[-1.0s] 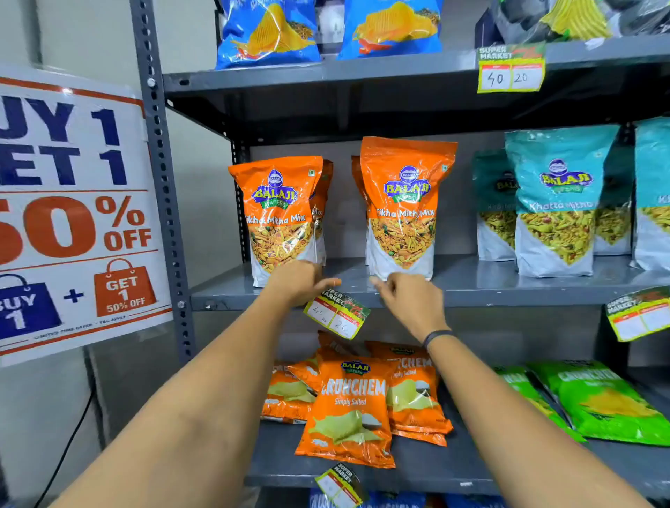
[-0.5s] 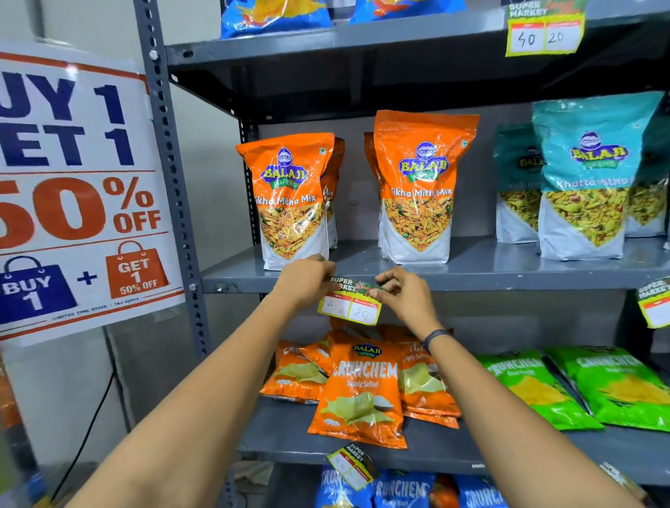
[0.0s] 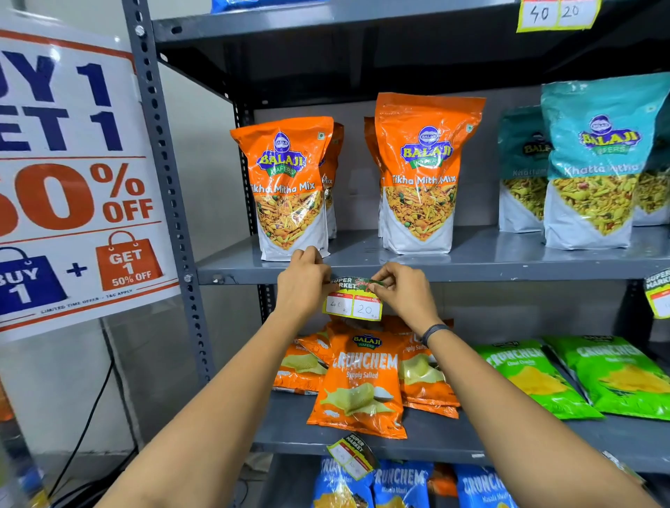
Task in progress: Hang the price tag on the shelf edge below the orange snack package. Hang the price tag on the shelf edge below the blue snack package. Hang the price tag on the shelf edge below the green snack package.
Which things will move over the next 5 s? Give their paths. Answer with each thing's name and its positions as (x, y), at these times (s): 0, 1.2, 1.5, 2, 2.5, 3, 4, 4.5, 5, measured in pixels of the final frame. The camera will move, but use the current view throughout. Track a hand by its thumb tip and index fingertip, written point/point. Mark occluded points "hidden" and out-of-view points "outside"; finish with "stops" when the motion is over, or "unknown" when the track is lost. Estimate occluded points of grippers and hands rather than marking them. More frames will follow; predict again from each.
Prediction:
yellow supermarket price tag: (660, 294) outside outside outside (669, 284) (656, 286) stops
yellow supermarket price tag: (624, 467) (624, 467) (624, 467) (624, 467) (624, 467) (624, 467) (636, 496) (624, 481) (625, 479)
left hand: (338, 281)/(327, 276) (655, 292)/(617, 300) outside/(649, 283) outside/(659, 281) outside/(649, 269) outside/(639, 337) (612, 467)/(596, 468) (596, 466)/(590, 467) (606, 458)/(583, 458)
right hand: (370, 284)/(374, 283) outside outside outside outside outside (637, 477)/(651, 488) (640, 473)/(653, 478) (639, 457)/(650, 452)

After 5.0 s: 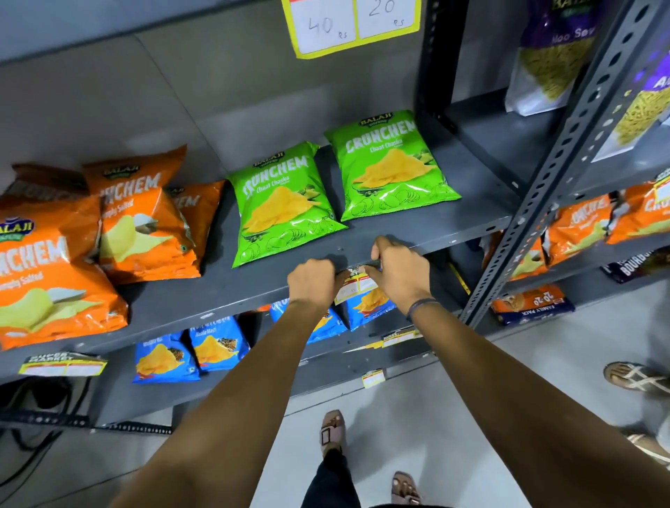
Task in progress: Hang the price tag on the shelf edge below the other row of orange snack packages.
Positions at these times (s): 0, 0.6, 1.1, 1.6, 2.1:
yellow supermarket price tag: (63, 364) (78, 368) (90, 371) (101, 370) (98, 359)
left hand: (339, 272)/(323, 276) (46, 355)/(41, 356) (53, 337)/(59, 349) (61, 376)/(61, 377) (49, 367)/(52, 372)
right hand: (364, 263)/(375, 255) (140, 362)/(140, 370) (94, 357)/(83, 368) (101, 356)/(109, 358) (103, 348)/(105, 355)

